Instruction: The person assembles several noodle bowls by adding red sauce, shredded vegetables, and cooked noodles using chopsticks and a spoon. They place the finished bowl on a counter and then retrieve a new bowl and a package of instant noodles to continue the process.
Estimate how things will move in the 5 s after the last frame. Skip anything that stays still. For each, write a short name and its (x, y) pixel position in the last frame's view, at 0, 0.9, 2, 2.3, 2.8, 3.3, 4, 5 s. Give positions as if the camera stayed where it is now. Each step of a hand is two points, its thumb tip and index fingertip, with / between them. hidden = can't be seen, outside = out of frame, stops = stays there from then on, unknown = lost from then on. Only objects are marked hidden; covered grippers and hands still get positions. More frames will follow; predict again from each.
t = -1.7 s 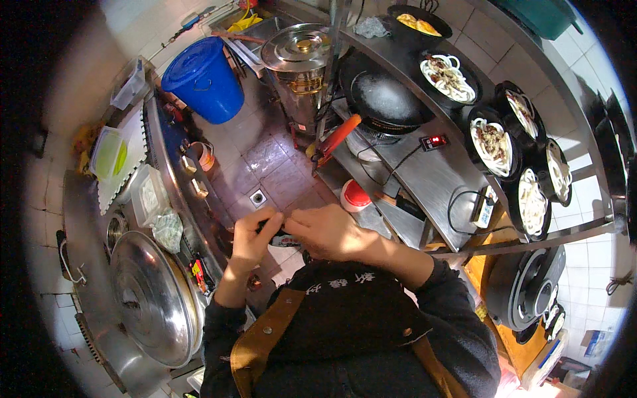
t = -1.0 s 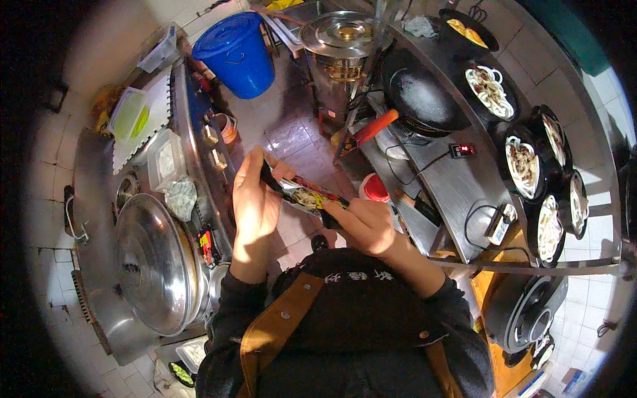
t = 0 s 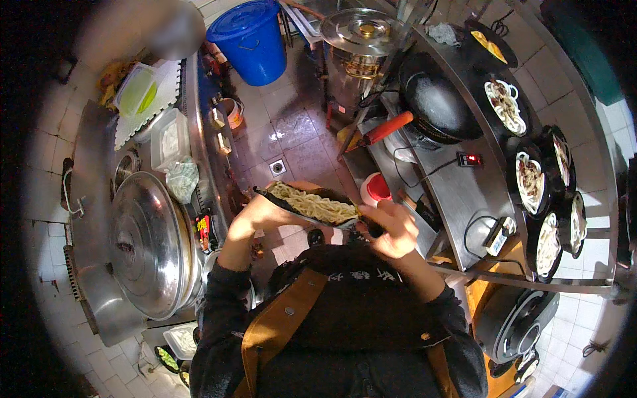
black and red instant noodle packet: (311, 209) (326, 203) (319, 211) (314, 217) (307, 187) (270, 194) (260, 196) (256, 168)
dry instant noodle block: (314, 204) (337, 199) (430, 93) (433, 96) (434, 105) stops
left hand: (309, 226)/(318, 191) (317, 208)/(320, 181) (304, 224)/(302, 199) (302, 229)/(296, 206) (305, 212)/(285, 192) (207, 251)/(196, 242) (247, 208)/(220, 182) (206, 240)/(195, 231)
right hand: (354, 228)/(362, 208) (359, 214)/(348, 188) (436, 107)/(439, 100) (426, 96)/(436, 89) (340, 165)/(305, 176) (269, 200)/(259, 184) (281, 180)/(247, 190) (257, 161)/(243, 171)

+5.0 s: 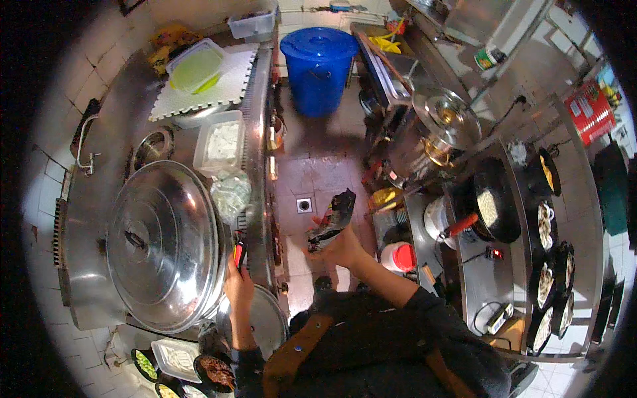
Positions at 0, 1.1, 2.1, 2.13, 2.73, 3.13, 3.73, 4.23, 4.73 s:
black and red instant noodle packet: (331, 221) (300, 125) (356, 18) (360, 18) hidden hidden hidden hidden hidden
black and red instant noodle packet: (240, 254) (306, 138) (368, 82) (373, 80) (396, 65) (396, 59) (405, 41) (407, 63) (422, 69)
left hand: (243, 270)/(230, 255) (318, 154)/(299, 125) (349, 16)/(348, 20) (353, 15)/(352, 17) (394, 17)/(395, 16) (399, 20)/(399, 19) (400, 31)/(407, 33) (412, 58)/(414, 62) (414, 64)/(417, 65)
right hand: (336, 215)/(316, 218) (318, 119)/(293, 125) (378, 75)/(364, 73) (382, 75)/(369, 72) (406, 71)/(399, 66) (407, 67)/(401, 64) (415, 47)/(414, 53) (419, 73)/(419, 75) (420, 79)/(424, 95)

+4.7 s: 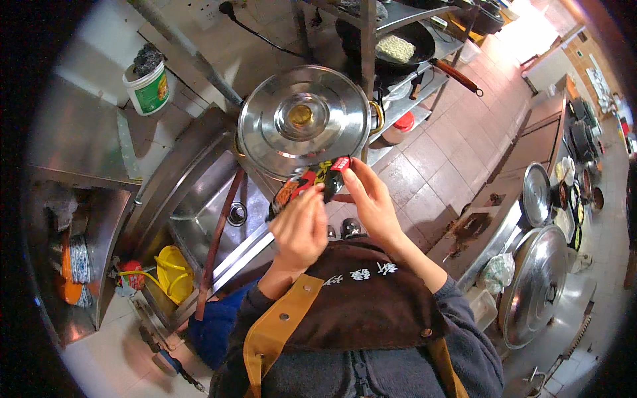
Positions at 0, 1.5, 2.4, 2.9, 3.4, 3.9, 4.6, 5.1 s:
black and red instant noodle packet: (311, 184) (326, 225) (357, 200) (342, 189) (351, 211) (338, 196) (326, 196) (316, 190)
dry instant noodle block: hidden hidden hidden (337, 196) (371, 205) (354, 184) (361, 178) (346, 179)
left hand: (319, 202)/(317, 195) (313, 192)/(314, 200) (332, 188)/(328, 205) (271, 136)/(284, 147) (300, 205)/(311, 169) (327, 213)/(323, 183) (328, 208)/(319, 185) (322, 208)/(316, 187)
right hand: (340, 176)/(346, 161) (331, 208)/(334, 213) (345, 228)/(346, 219) (359, 219)/(360, 204) (397, 220)/(400, 207) (365, 203)/(376, 182) (348, 209)/(360, 204) (349, 225)/(351, 218)

